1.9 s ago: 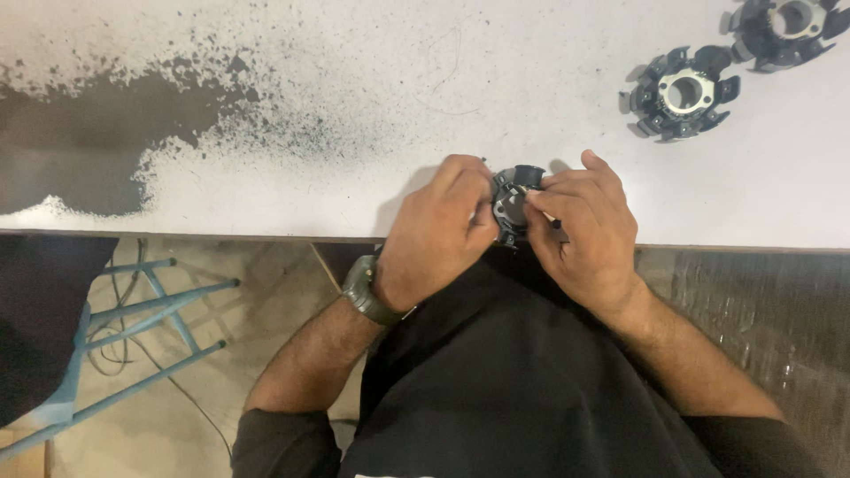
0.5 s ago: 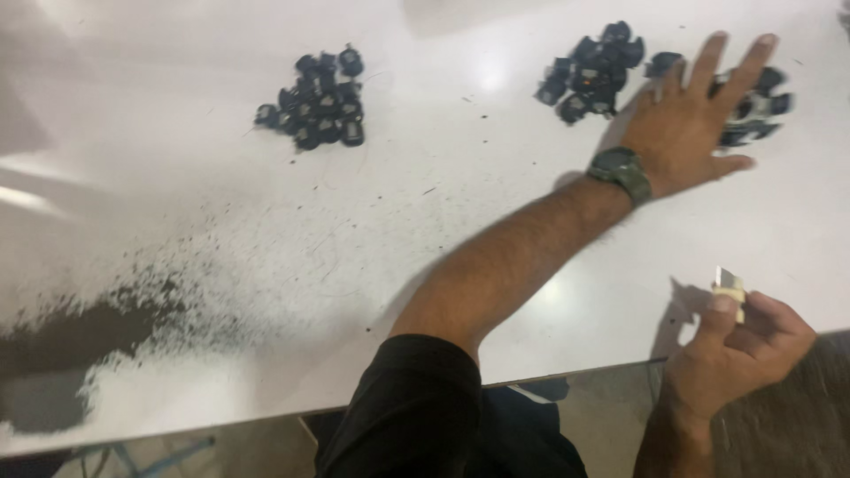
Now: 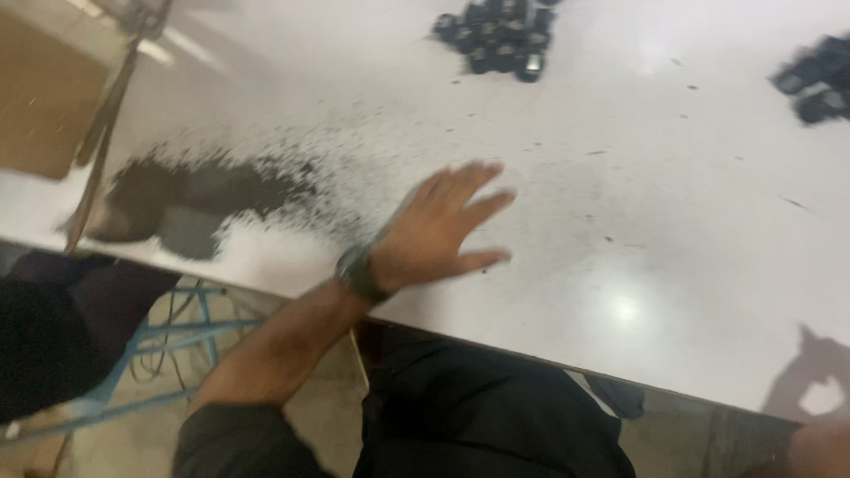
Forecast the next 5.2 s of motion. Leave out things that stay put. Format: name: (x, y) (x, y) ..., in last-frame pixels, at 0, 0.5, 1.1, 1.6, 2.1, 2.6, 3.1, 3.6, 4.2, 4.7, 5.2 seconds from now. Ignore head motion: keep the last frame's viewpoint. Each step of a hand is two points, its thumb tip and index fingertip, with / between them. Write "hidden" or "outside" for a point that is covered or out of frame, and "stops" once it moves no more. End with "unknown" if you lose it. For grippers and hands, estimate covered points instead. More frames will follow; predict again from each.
small blade with yellowish taped grip: hidden hidden (597, 305) (534, 294) (545, 313) (527, 359) (523, 357) (520, 361) (510, 343) (545, 309) (530, 310)
small black coil bobbin: hidden hidden (239, 154) (475, 305) (514, 325) (510, 330) (508, 323) (508, 326) (505, 326) (506, 323) (506, 331)
left hand: (506, 258)/(513, 194) (475, 379)/(487, 302) (269, 137)/(229, 126) (471, 314)/(472, 294) (493, 341)/(497, 327) (489, 339)/(487, 330) (488, 339)/(487, 329) (496, 338)/(494, 330) (487, 335)/(487, 327) (488, 336)/(489, 295) (481, 335)/(481, 329)

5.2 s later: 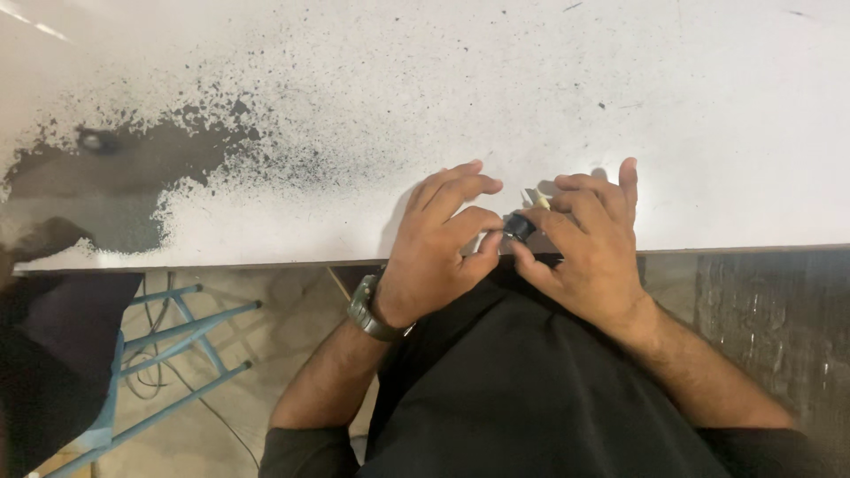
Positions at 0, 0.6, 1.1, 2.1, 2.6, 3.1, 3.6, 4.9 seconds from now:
small blade with yellowish taped grip: (538, 200) (541, 202) (533, 246) (566, 173) (528, 181) (552, 208) (526, 245) (533, 226)
small black coil bobbin: (96, 139) (96, 139) (220, 141) (436, 142) (506, 212) stops
left hand: (492, 238)/(492, 230) (490, 233)/(487, 222) (502, 243)/(493, 237) (465, 156)/(447, 131) (485, 236)/(486, 186) (489, 234)/(485, 222) (492, 232)/(489, 231) (480, 229)/(470, 210)
right hand: (516, 248)/(527, 218) (521, 249)/(527, 218) (534, 254)/(538, 246) (550, 222)/(551, 184) (505, 236)/(517, 189) (529, 234)/(537, 214) (518, 245)/(522, 232) (530, 239)/(526, 233)

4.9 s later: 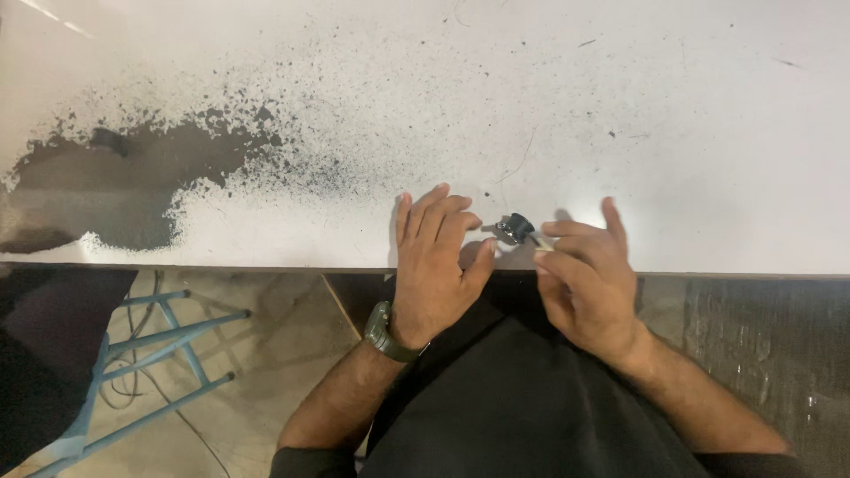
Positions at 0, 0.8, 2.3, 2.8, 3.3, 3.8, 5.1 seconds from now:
small blade with yellowish taped grip: (543, 244) (540, 213) (535, 221) (539, 220) (542, 277) (731, 152) (548, 260)
small black coil bobbin: (515, 228) (519, 238) (517, 247) (518, 245) (527, 250) (656, 87) hidden
small black coil bobbin: (109, 141) (109, 141) (109, 141) (109, 141) (109, 141) hidden (525, 234)
left hand: (491, 245)/(482, 226) (492, 249)/(492, 242) (500, 247)/(499, 235) (496, 246)/(490, 239) (507, 259)/(500, 252) (292, 85)/(206, 39) (506, 257)/(509, 244)
right hand: (539, 257)/(537, 250) (520, 257)/(529, 227) (519, 269)/(527, 236) (522, 264)/(530, 235) (535, 275)/(543, 269) (677, 172)/(692, 164) (541, 266)/(544, 257)

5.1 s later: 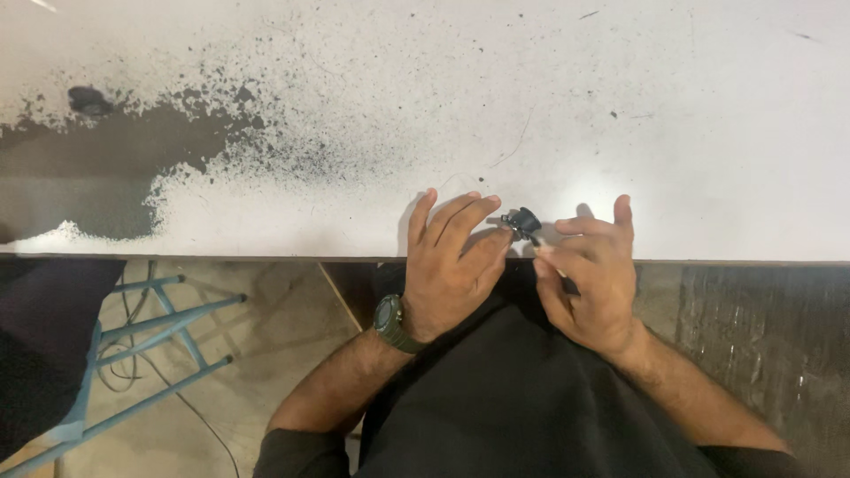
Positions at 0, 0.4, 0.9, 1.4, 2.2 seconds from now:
small blade with yellowish taped grip: (546, 248) (536, 252) (532, 255) (525, 251) (543, 209)
right hand: (539, 255)/(542, 246) (531, 257)/(537, 249) (528, 262)/(533, 259) (528, 255)/(527, 253) (519, 251)/(528, 220)

